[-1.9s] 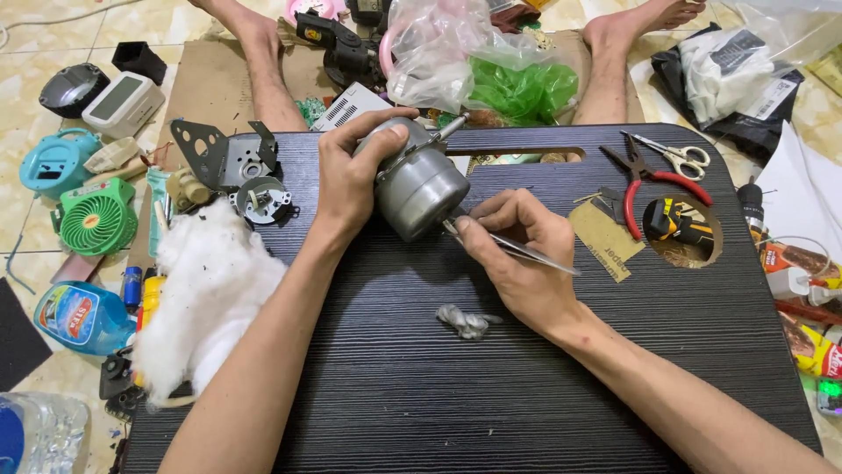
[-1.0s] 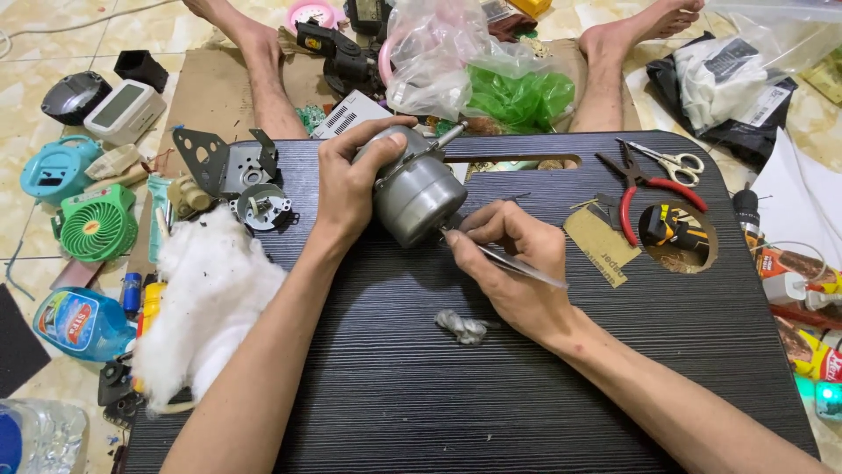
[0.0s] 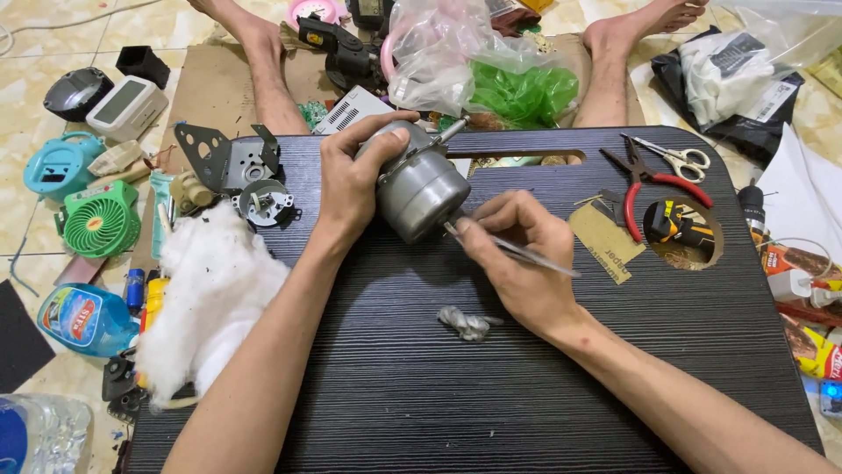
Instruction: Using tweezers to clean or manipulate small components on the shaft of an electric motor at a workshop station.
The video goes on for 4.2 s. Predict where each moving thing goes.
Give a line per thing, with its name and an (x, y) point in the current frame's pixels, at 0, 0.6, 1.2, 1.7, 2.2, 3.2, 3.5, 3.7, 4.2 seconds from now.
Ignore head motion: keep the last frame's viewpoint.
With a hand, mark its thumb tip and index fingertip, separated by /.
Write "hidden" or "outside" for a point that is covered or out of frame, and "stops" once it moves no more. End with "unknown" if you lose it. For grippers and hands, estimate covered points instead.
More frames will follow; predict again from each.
grey metal electric motor: (416, 183) (415, 180) (409, 175) (402, 167) (395, 179) (411, 170) stops
silver metal tweezers: (513, 250) (531, 232) (505, 250) (509, 233) (503, 244) (517, 219) (514, 222) (511, 229) (505, 238)
left hand: (411, 137)/(421, 116) (408, 142)/(412, 100) (424, 126)/(417, 113) (360, 144)/(392, 100) (361, 131)/(387, 113) (383, 116)/(406, 104) (384, 113)/(406, 106) (387, 110)/(408, 109) (385, 110)/(409, 100)
right hand: (463, 224)/(479, 236) (477, 203)/(474, 222) (460, 226)/(478, 220) (462, 222)/(484, 214) (448, 228)/(457, 216) (461, 203)/(472, 208) (455, 208)/(470, 212) (455, 210)/(469, 214) (456, 216)/(474, 221)

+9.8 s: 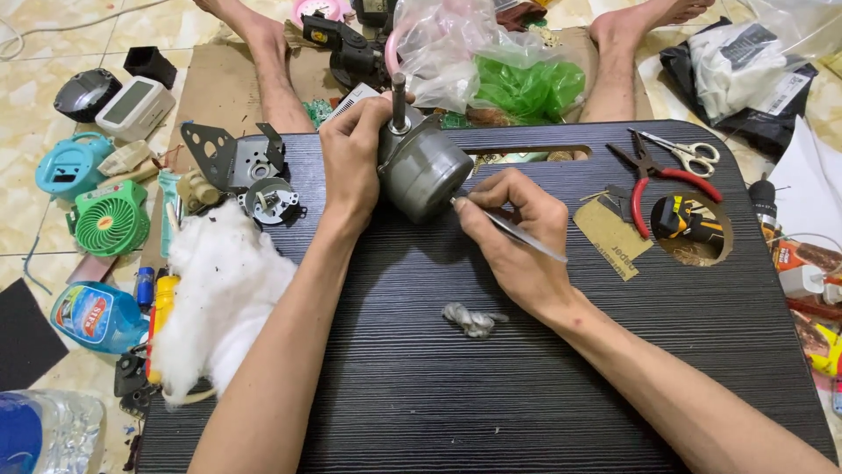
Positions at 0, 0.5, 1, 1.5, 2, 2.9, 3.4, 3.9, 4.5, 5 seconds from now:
left hand: (396, 101)/(415, 111) (397, 102)/(416, 112) (396, 103)/(412, 121) (387, 112)/(412, 129) (387, 112)/(414, 114) (387, 112)/(415, 118) (384, 115)/(413, 108) (385, 115)/(412, 115) (383, 115)/(411, 107) (384, 115)/(411, 107)

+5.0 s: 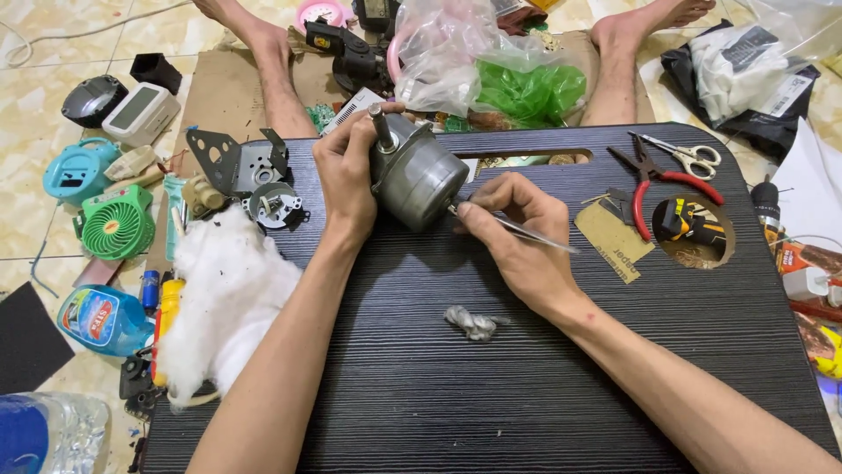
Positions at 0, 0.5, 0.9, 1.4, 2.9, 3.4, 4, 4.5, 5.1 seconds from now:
silver metal tweezers: (514, 228) (516, 227) (516, 233) (518, 247) (511, 241) (515, 235) (517, 228) (525, 218) (530, 214)
left hand: (383, 118)/(411, 111) (384, 117)/(412, 109) (369, 131)/(404, 104) (378, 123)/(400, 101) (399, 124)/(421, 90) stops
right hand: (454, 207)/(469, 219) (459, 208)/(471, 219) (458, 216)/(470, 221) (467, 220)/(482, 224) (460, 217)/(471, 220) (461, 213)/(474, 219) (460, 205)/(474, 215) (467, 198)/(480, 206) (478, 190)/(490, 205)

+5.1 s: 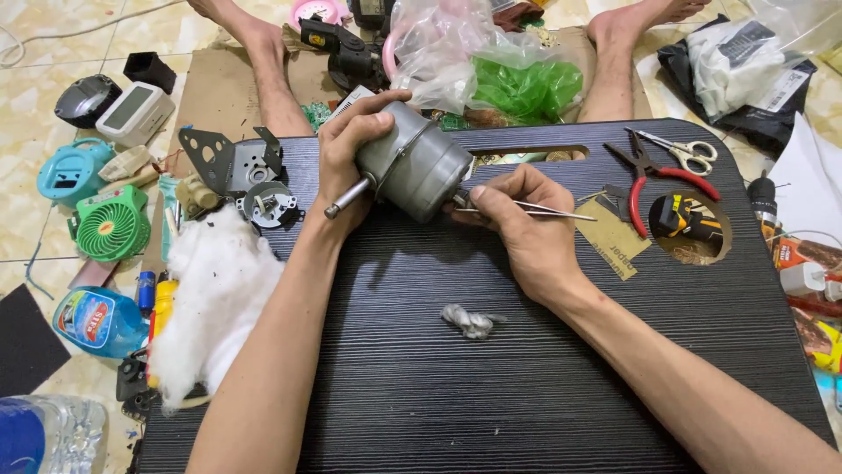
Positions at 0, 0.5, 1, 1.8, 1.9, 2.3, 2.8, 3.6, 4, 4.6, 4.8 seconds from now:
silver metal tweezers: (526, 211) (526, 212) (524, 215) (522, 216) (526, 214) (523, 216) (521, 214) (519, 215) (515, 225) stops
right hand: (474, 188)/(487, 202) (467, 196)/(483, 205) (469, 195)/(484, 204) (468, 201)/(484, 210) (473, 193)/(487, 207) (467, 196)/(485, 209) (464, 195)/(478, 207) (472, 194)/(481, 203) (456, 210)/(473, 215) stops

